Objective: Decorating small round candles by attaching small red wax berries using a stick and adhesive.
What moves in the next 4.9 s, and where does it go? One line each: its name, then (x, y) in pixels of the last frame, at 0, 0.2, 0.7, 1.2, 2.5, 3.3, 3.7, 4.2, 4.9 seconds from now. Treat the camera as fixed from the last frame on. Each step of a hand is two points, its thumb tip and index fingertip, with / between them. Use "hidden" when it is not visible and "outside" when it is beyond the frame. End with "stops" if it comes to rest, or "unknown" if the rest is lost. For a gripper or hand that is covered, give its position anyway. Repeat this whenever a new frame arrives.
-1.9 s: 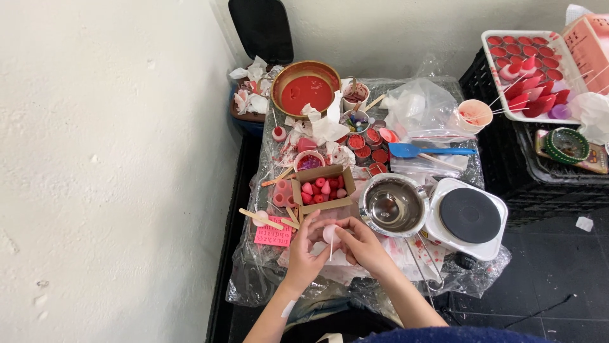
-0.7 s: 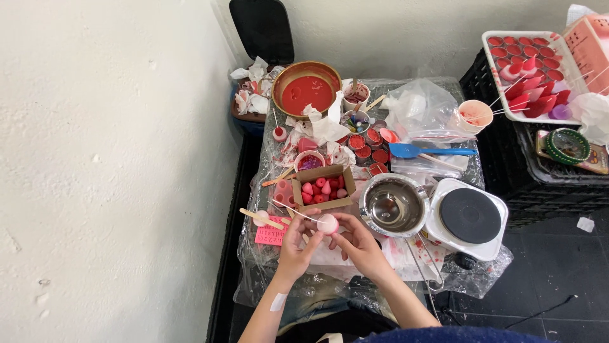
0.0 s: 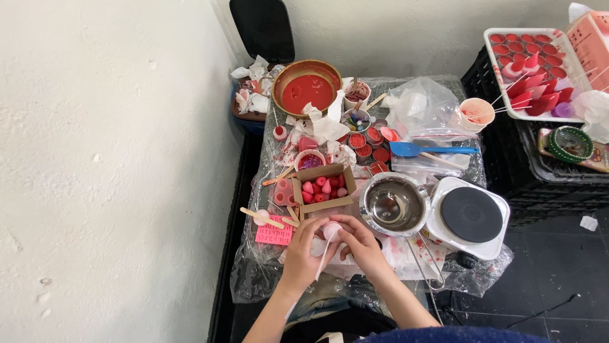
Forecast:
small round pink candle with wick: (332, 232) (333, 233) (328, 231) (331, 221) (331, 227) (306, 229) (306, 231) (303, 238) (316, 247)
left hand: (338, 243)/(324, 220) (338, 243)/(325, 220) (330, 247)/(317, 217) (336, 236)/(327, 212) (325, 231)/(337, 211) (295, 218)/(320, 216) (293, 217)/(321, 214) (272, 203)/(329, 210) (296, 219)/(329, 230)
right hand: (340, 231)/(331, 219) (341, 229)/(332, 220) (333, 240)/(331, 226) (340, 216)/(336, 212) (341, 219)/(339, 211) (332, 244)/(328, 229) (332, 244)/(328, 229) (331, 241)/(326, 225) (315, 242)/(315, 233)

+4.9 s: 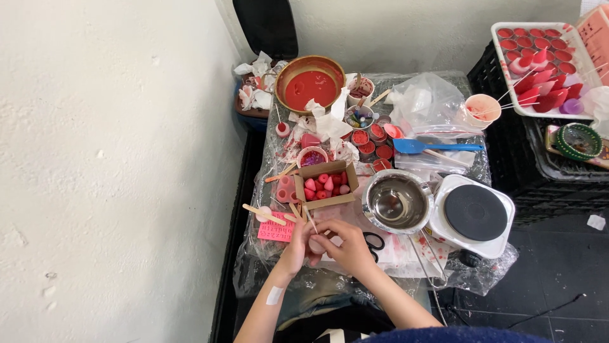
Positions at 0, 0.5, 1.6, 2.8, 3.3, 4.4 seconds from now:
small round pink candle with wick: (317, 244) (316, 240) (315, 233) (301, 227) (299, 228) (329, 244)
left hand: (297, 216)/(330, 228) (316, 244)/(314, 230) (310, 231)/(311, 223) (286, 220)/(291, 215) (284, 220)/(289, 215) (329, 241)/(326, 232)
right hand: (316, 239)/(316, 230) (319, 241)/(323, 234) (331, 190)/(330, 176) (309, 195)/(304, 179) (312, 195)/(310, 187) (349, 190)/(340, 179)

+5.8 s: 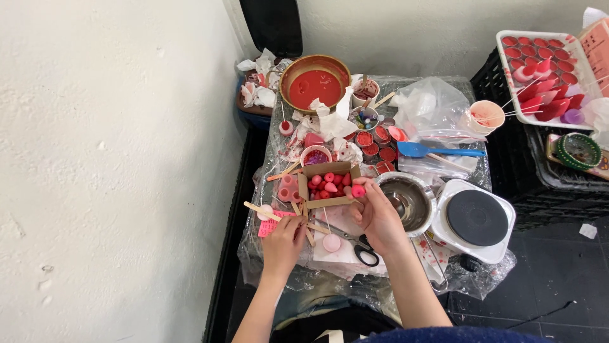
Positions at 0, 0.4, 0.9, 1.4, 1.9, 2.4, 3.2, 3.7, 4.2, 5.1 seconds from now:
red wax berry: (358, 191) (403, 184) (406, 188) (387, 181) (341, 162) (334, 173) (327, 172) (329, 177) (331, 178) (339, 167)
thin metal pointed tool: hidden hidden hidden hidden hidden hidden (354, 139) (343, 175) (345, 178) (350, 178)
left hand: (305, 226)/(302, 219) (314, 220)/(304, 206) (312, 210)/(311, 200) (328, 188)/(331, 178) (339, 171)/(334, 156) (336, 182)/(331, 170) (329, 182)/(324, 165) (331, 187)/(328, 169) (334, 188)/(335, 167) (339, 171)/(348, 166)
right hand: (370, 185)/(356, 183) (403, 187)/(398, 175) (408, 190)/(403, 177) (391, 183)/(393, 168) (356, 159)/(357, 156) (360, 164)/(359, 161) (363, 148)/(364, 143) (355, 179)/(350, 172) (351, 180)/(350, 176) (355, 183)/(354, 182)

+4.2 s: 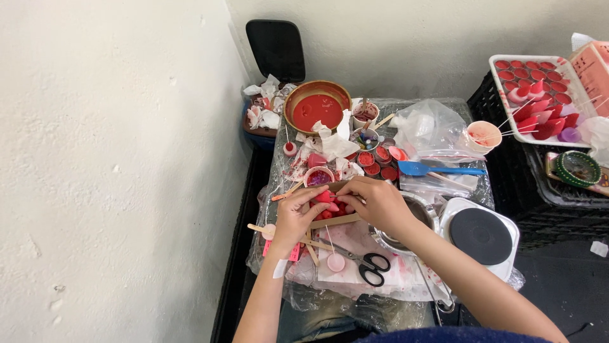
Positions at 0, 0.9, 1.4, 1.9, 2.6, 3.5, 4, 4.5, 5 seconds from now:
red wax berry: (324, 197) (332, 187) (335, 195) (336, 201) (330, 205) (323, 182) (314, 184) (318, 192) (327, 195)
left hand: (327, 206)/(328, 186) (332, 190)/(341, 185) (335, 200)/(344, 193) (339, 207)/(344, 203) (340, 212)/(334, 198) (331, 188)/(330, 174) (307, 177)/(322, 177) (316, 190)/(325, 186) (319, 193)/(336, 178)
right hand: (343, 199)/(343, 195) (348, 202)/(348, 200) (351, 206)/(347, 206) (351, 210)/(348, 215) (341, 211)/(335, 209) (354, 196)/(353, 184) (348, 198)/(348, 187) (354, 195)/(350, 194) (356, 199)/(349, 201)

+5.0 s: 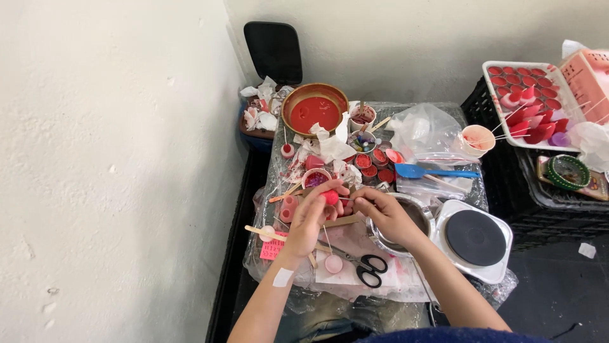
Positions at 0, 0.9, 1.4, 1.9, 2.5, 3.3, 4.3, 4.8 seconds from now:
red wax berry: (330, 197) (331, 198) (327, 193) (331, 196) (333, 205) (335, 202) (341, 190) (336, 189)
thin metal pointed tool: (349, 199) (348, 213) (342, 206) (344, 206) (347, 221) (347, 223) (356, 213) (389, 203)
left hand: (322, 196)/(339, 181) (323, 182)/(330, 201) (316, 179)/(329, 190) (322, 182)/(333, 195) (334, 203)/(341, 215) (343, 203)/(346, 212) (348, 188)/(357, 196) (344, 194)/(347, 187)
right hand: (358, 202)/(351, 203) (354, 218)/(346, 225) (352, 210)/(347, 217) (348, 216)/(344, 212) (355, 221)/(346, 217) (354, 224)/(356, 235) (366, 218)/(360, 232) (398, 204)/(391, 194)

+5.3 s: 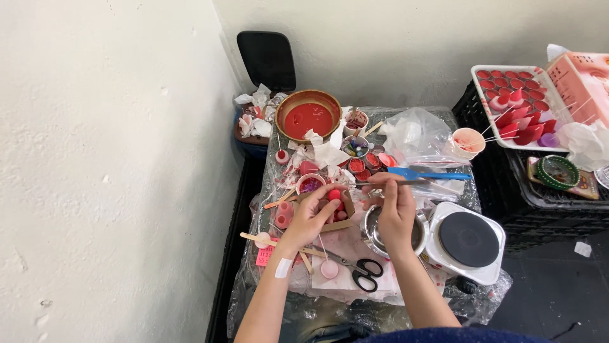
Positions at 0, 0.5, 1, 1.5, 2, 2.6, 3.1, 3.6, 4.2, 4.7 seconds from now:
red wax berry: (334, 194) (331, 195) (332, 195) (333, 197) (336, 199) (336, 201) (327, 198) (324, 199) (314, 192) (316, 194)
thin metal pointed tool: (385, 184) (368, 185) (374, 185) (370, 189) (370, 189) (381, 187) (346, 192) (345, 194) (344, 197) (363, 208)
left hand: (339, 203)/(345, 189) (335, 201)/(340, 191) (337, 203)/(338, 188) (338, 205)/(337, 185) (339, 207)/(340, 190) (339, 211)/(340, 192) (331, 204)/(336, 186) (327, 206)/(330, 195) (318, 201)/(321, 183) (320, 202)/(322, 185)
right hand: (384, 182)/(374, 178) (363, 184)/(355, 184) (357, 187)/(359, 185) (357, 190)/(360, 189) (357, 192)/(361, 190) (355, 195)/(359, 192) (342, 203)/(343, 198) (337, 200)/(335, 200) (349, 189)/(340, 198) (345, 201)/(337, 201)

